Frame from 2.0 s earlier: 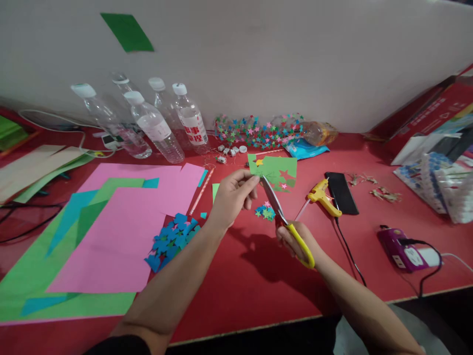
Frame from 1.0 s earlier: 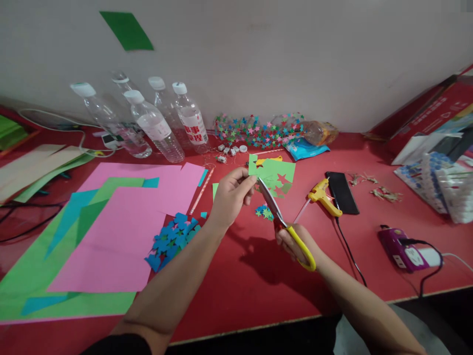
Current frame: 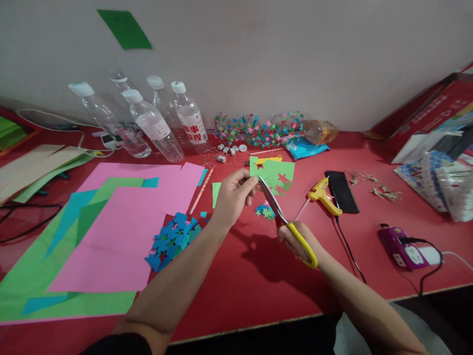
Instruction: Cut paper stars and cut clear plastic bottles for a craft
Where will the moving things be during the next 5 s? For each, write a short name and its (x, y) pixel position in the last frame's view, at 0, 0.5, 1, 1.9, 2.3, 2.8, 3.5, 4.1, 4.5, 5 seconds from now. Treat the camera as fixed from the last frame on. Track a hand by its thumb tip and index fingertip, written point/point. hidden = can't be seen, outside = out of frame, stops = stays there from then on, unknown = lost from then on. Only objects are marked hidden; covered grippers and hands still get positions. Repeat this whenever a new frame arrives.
green paper with star cutouts: (271, 176) (271, 173) (271, 167) (273, 165) (273, 167) (274, 176) (265, 185) (262, 186) stops

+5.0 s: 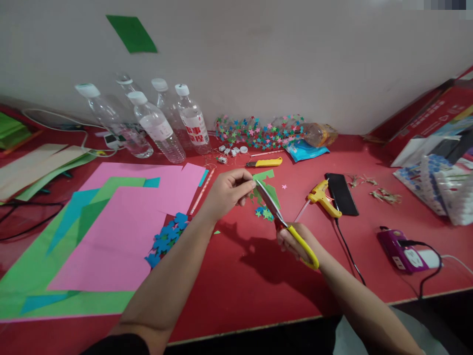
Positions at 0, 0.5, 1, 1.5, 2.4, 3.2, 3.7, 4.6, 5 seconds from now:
yellow-handled scissors: (285, 224) (284, 222) (286, 222) (286, 221) (293, 218) (288, 220) stops
green paper with star cutouts: (264, 189) (266, 186) (269, 187) (267, 185) (248, 165) (273, 181) (278, 180) stops
left hand: (256, 183)/(252, 188) (257, 181)/(252, 185) (258, 181)/(252, 186) (254, 179)/(250, 183) (238, 167)/(235, 168) (257, 180)/(251, 183) (263, 182)/(258, 188) stops
right hand: (275, 230)/(282, 244) (278, 229)/(280, 244) (284, 231)/(281, 246) (282, 229)/(281, 246) (290, 228)/(287, 245) (284, 227)/(282, 242) (286, 228)/(284, 243) (282, 230)/(278, 244) (278, 226)/(280, 244)

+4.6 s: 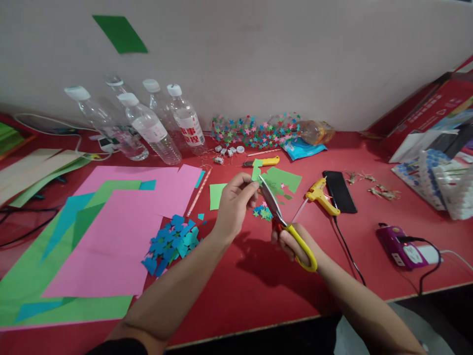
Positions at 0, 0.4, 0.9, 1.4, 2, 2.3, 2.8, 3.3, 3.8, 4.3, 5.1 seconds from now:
green paper with star cutouts: (276, 181) (275, 180) (275, 180) (261, 180) (251, 173) (256, 180) (255, 179) (254, 177) (251, 177) (251, 177) (258, 185)
left hand: (258, 183)/(254, 188) (259, 183)/(255, 189) (258, 182)/(254, 188) (257, 179)/(255, 183) (251, 177)/(249, 180) (253, 180)/(252, 184) stops
right hand: (278, 230)/(275, 244) (274, 226)/(278, 244) (275, 227)/(281, 244) (274, 228)/(278, 243) (277, 232)/(279, 242) (277, 232)/(280, 243) (274, 229)/(282, 244) (275, 229)/(284, 243) (273, 230)/(285, 242) (273, 230)/(285, 241) (277, 230)/(281, 246)

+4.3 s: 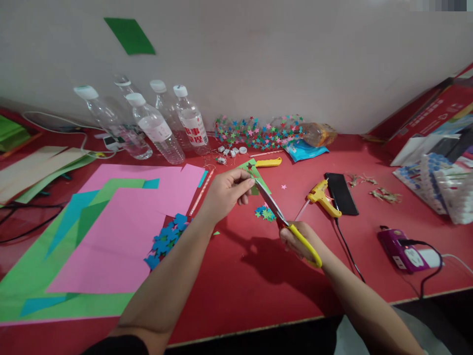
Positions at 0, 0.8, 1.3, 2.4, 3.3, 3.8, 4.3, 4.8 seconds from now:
yellow-handled scissors: (285, 222) (286, 222) (286, 224) (286, 226) (302, 211) (324, 195) (318, 197) (299, 205)
green paper with star cutouts: (255, 177) (262, 185) (260, 187) (265, 190) (267, 199) (292, 195) (286, 198) (273, 211)
left hand: (255, 181)/(253, 186) (257, 181)/(255, 185) (257, 186)/(255, 190) (260, 182)/(259, 186) (268, 188)/(264, 192) (268, 203)/(265, 207) (264, 200)/(259, 210) (275, 215)/(268, 211)
right hand: (275, 230)/(287, 242) (280, 231)/(283, 247) (283, 232)/(284, 245) (278, 229)/(281, 248) (282, 219)/(286, 227) (302, 201)/(310, 212) (296, 204)/(305, 219) (285, 211)/(287, 218)

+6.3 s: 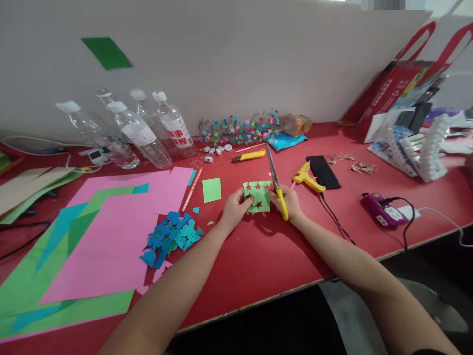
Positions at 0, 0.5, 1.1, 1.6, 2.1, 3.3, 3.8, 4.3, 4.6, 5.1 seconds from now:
yellow-handled scissors: (277, 186) (280, 183) (274, 192) (272, 196) (271, 194) (270, 199) stops
green paper with star cutouts: (257, 196) (258, 194) (233, 158) (233, 158) (222, 151) (231, 160) (234, 159) stops
left hand: (256, 196)/(254, 193) (255, 194)/(255, 194) (232, 161)/(229, 156) (229, 160)/(229, 155) (222, 155)/(220, 149) (228, 161)/(226, 158) (233, 162)/(230, 160) stops
right hand: (269, 192)/(271, 196) (269, 191)/(273, 198) (263, 203)/(272, 208) (261, 208)/(273, 210) (261, 207)/(271, 209) (259, 207)/(277, 213) (259, 206)/(275, 213) (260, 206)/(276, 214) (260, 206)/(273, 217) (260, 203)/(271, 217)

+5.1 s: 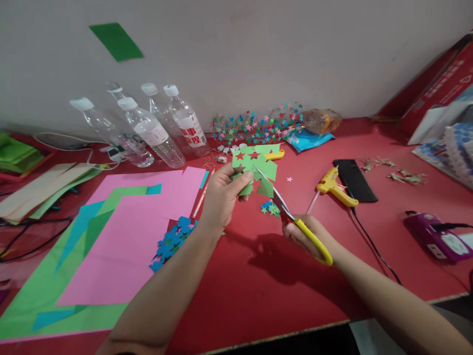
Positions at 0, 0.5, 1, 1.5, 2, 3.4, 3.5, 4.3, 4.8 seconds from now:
green paper with star cutouts: (255, 170) (256, 170) (256, 170) (253, 172) (257, 167) (262, 173) (259, 173) (260, 170) (221, 155)
left hand: (254, 174)/(247, 175) (255, 175)/(248, 176) (255, 175)/(249, 176) (250, 174)/(249, 166) (259, 179)/(254, 173) (263, 182)/(258, 174) (259, 181)/(254, 174) (262, 179)/(257, 177) (228, 164)/(221, 152)

